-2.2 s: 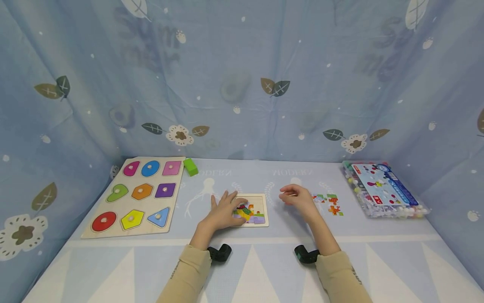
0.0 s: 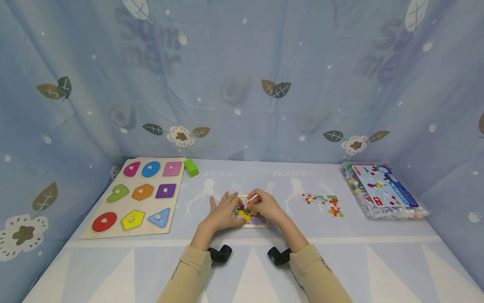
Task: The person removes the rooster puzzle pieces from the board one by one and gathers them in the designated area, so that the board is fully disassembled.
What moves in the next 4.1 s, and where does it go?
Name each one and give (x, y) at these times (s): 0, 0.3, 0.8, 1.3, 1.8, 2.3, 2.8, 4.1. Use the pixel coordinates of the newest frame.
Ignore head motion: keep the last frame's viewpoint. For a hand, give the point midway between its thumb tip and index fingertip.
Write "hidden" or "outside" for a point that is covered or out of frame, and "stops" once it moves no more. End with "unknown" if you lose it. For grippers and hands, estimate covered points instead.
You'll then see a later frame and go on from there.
orange and green puzzle piece: (250, 207) (254, 204) (271, 204) (292, 203) (309, 203) (322, 210) stops
right hand: (246, 204) (251, 200) (270, 199) (293, 197) (309, 196) (320, 206) (324, 208) (259, 200)

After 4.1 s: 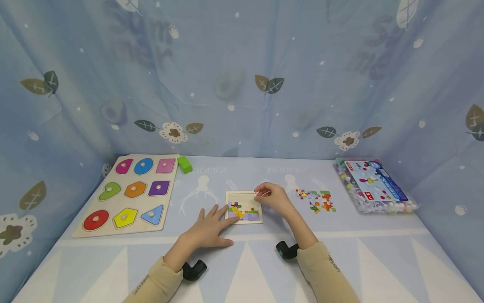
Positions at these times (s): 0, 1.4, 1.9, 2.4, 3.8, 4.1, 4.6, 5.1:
purple and green puzzle piece: (235, 207) (239, 203) (259, 200) (291, 199) (303, 206) stops
right hand: (253, 196) (237, 201) (260, 197) (291, 197) (298, 198) (273, 198) (250, 210) (250, 215)

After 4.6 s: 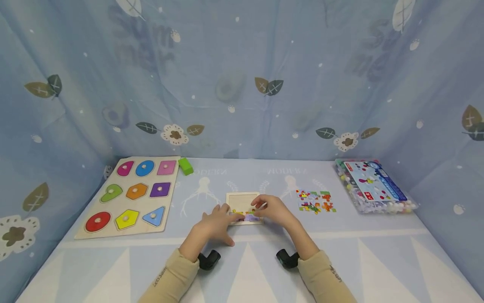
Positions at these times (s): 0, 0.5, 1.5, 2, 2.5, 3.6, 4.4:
lavender puzzle piece with green stripe: (253, 217) (254, 215) (264, 208) (284, 209) (321, 212) (336, 219) hidden
right hand: (251, 211) (251, 216) (262, 205) (284, 205) (319, 210) (336, 215) (311, 193)

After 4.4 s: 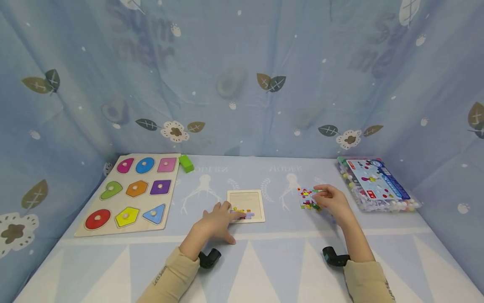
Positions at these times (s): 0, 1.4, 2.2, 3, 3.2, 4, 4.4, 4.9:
yellow and lavender puzzle piece: (247, 214) (247, 214) (244, 213) (243, 213) (244, 213) (281, 203) (308, 200) (323, 209)
right hand: (313, 192) (248, 201) (247, 216) (246, 216) (246, 212) (282, 203) (310, 199) (325, 209)

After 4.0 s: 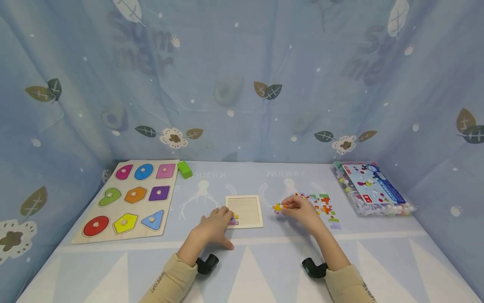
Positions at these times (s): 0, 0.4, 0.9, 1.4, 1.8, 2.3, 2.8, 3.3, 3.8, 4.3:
yellow and lavender puzzle piece: (278, 208) (306, 204) (320, 213) (318, 217) (317, 222) stops
left hand: (231, 233) (231, 233) (231, 233) (231, 233) (228, 225) (229, 224) (229, 223) (229, 219) stops
right hand: (280, 208) (307, 204) (322, 214) (320, 217) (319, 221) (320, 221) (318, 218) (286, 201) (253, 202) (238, 209)

